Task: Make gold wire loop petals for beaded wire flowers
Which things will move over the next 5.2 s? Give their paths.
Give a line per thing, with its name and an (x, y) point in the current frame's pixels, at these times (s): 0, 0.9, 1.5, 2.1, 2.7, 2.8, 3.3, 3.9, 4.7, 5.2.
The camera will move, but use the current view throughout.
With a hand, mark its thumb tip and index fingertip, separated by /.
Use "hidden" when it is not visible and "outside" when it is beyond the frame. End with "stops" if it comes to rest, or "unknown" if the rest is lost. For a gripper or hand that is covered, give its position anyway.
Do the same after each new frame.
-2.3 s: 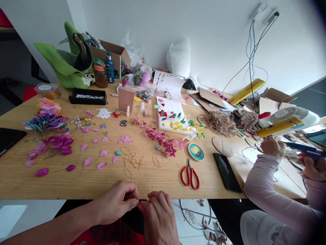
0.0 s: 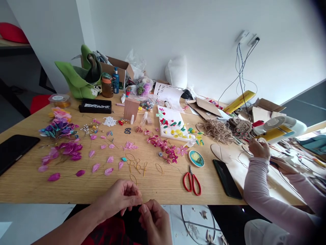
gold wire loop petal: (140, 201) (143, 203) (146, 197) (151, 156) hidden hidden hidden hidden (151, 160) (151, 160)
gold wire loop petal: (159, 169) (159, 169) (159, 169) (159, 167) (161, 168) (159, 169) (160, 178) (161, 204) (153, 200) (153, 200)
left hand: (146, 201)/(138, 200) (152, 208)/(143, 218) (148, 197)/(142, 210) (149, 157)/(151, 162) (165, 166)/(161, 166) (163, 166)/(162, 166) (165, 173)/(161, 174) (164, 169)/(163, 165) (139, 192)/(152, 186) (140, 195)/(154, 187)
right hand: (144, 203)/(140, 216) (143, 200)/(143, 208) (150, 190)/(144, 200) (163, 173)/(159, 174) (162, 172)/(159, 174) (162, 172)/(158, 175) (166, 179)/(157, 184) (158, 202)/(154, 211) (153, 203)/(151, 214) (153, 203)/(151, 214)

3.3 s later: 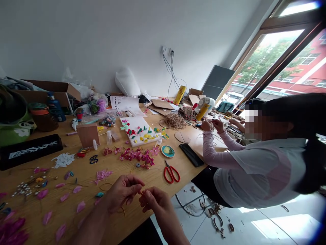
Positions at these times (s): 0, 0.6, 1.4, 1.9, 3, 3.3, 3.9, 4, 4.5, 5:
gold wire loop petal: (142, 193) (152, 216) (146, 217) (146, 217) (148, 225) hidden hidden hidden hidden hidden
left hand: (144, 185)/(143, 186) (143, 181)/(143, 177) (129, 220)/(139, 205) (131, 222)/(141, 204) (135, 226)/(149, 214) (135, 226)/(149, 214) (136, 224)/(149, 213) (136, 224)/(149, 212) (135, 223)/(149, 213) (134, 227)/(149, 214)
right hand: (146, 190)/(142, 200) (149, 215)/(149, 228) (146, 220)/(148, 232) (146, 220)/(148, 232) (147, 225)/(147, 228) (148, 224)/(148, 232) (149, 221)/(146, 228) (149, 221)/(145, 230) (150, 221)/(145, 230) (148, 216)/(149, 230)

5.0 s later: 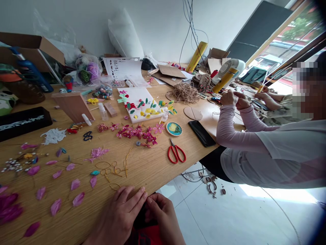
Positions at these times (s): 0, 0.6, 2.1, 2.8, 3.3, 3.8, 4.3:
gold wire loop petal: hidden hidden (144, 194) (147, 196) (138, 196) (127, 197) (116, 199)
left hand: (131, 205)/(148, 194) (132, 204)/(148, 194) (127, 201)/(136, 181) (129, 206)/(149, 194) (129, 207)/(148, 195) (129, 201)/(132, 203) (118, 203)/(114, 204)
right hand: (147, 196)/(147, 206) (147, 196)/(146, 205) (146, 195)/(147, 205) (147, 194)/(148, 206) (147, 195)/(147, 206) (130, 197)/(131, 207) (118, 201)/(123, 206)

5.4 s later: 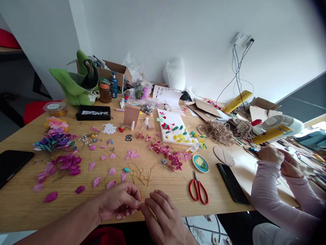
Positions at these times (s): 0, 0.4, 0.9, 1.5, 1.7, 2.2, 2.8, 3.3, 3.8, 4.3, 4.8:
gold wire loop petal: (141, 197) (141, 197) (141, 196) (141, 197) (141, 197) (141, 197) (140, 198) (142, 200) (141, 201) (142, 204) (142, 207)
left hand: (144, 206)/(138, 204) (148, 204)/(138, 205) (139, 201)/(137, 214) (150, 202)/(137, 205) (150, 200)/(138, 205) (143, 202)/(139, 211) (144, 205)/(136, 206) (139, 213)/(137, 213) (138, 221)/(137, 218) (139, 218)/(138, 217) (140, 218)/(138, 215)
right hand: (150, 218)/(140, 209) (149, 211)/(141, 210) (143, 206)/(144, 208) (148, 215)/(140, 209) (149, 215)/(141, 210) (144, 205)/(144, 216) (149, 212)/(141, 216) (147, 208)/outside (136, 219)/(138, 239) (148, 214)/(142, 242) (146, 224)/(143, 232)

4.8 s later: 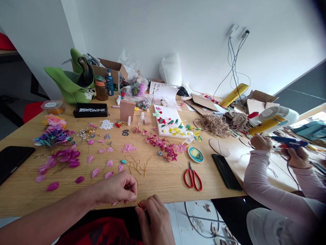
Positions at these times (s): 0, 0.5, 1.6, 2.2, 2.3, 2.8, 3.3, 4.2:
gold wire loop petal: (137, 192) (137, 212) (136, 225) (132, 227) (130, 229) (130, 225) (131, 224) (132, 232)
left hand: (135, 200)/(133, 198) (136, 211)/(132, 210) (134, 223)/(125, 235) (134, 225)/(127, 230) (132, 225)/(126, 228) (134, 220)/(125, 224) (137, 221)/(128, 223) (132, 226)/(129, 233)
right hand: (141, 206)/(138, 213) (142, 216)/(142, 215) (138, 223)/(136, 224) (136, 224)/(134, 232) (137, 225)/(133, 235) (137, 222)/(135, 231) (135, 225)/(132, 231) (137, 226)/(135, 236)

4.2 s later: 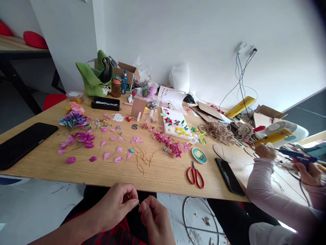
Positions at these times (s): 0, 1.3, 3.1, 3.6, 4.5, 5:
gold wire loop petal: (140, 204) (141, 196) (158, 169) (159, 166) stops
gold wire loop petal: (141, 169) (141, 169) (141, 169) (141, 168) (141, 184) (141, 195)
left hand: (140, 200)/(136, 207) (143, 192)/(138, 197) unknown
right hand: (143, 201)/(139, 214) (142, 197)/(139, 205) (159, 163)/(157, 171) (148, 168)/(144, 168) (143, 191)/(137, 195) (142, 199)/(140, 201)

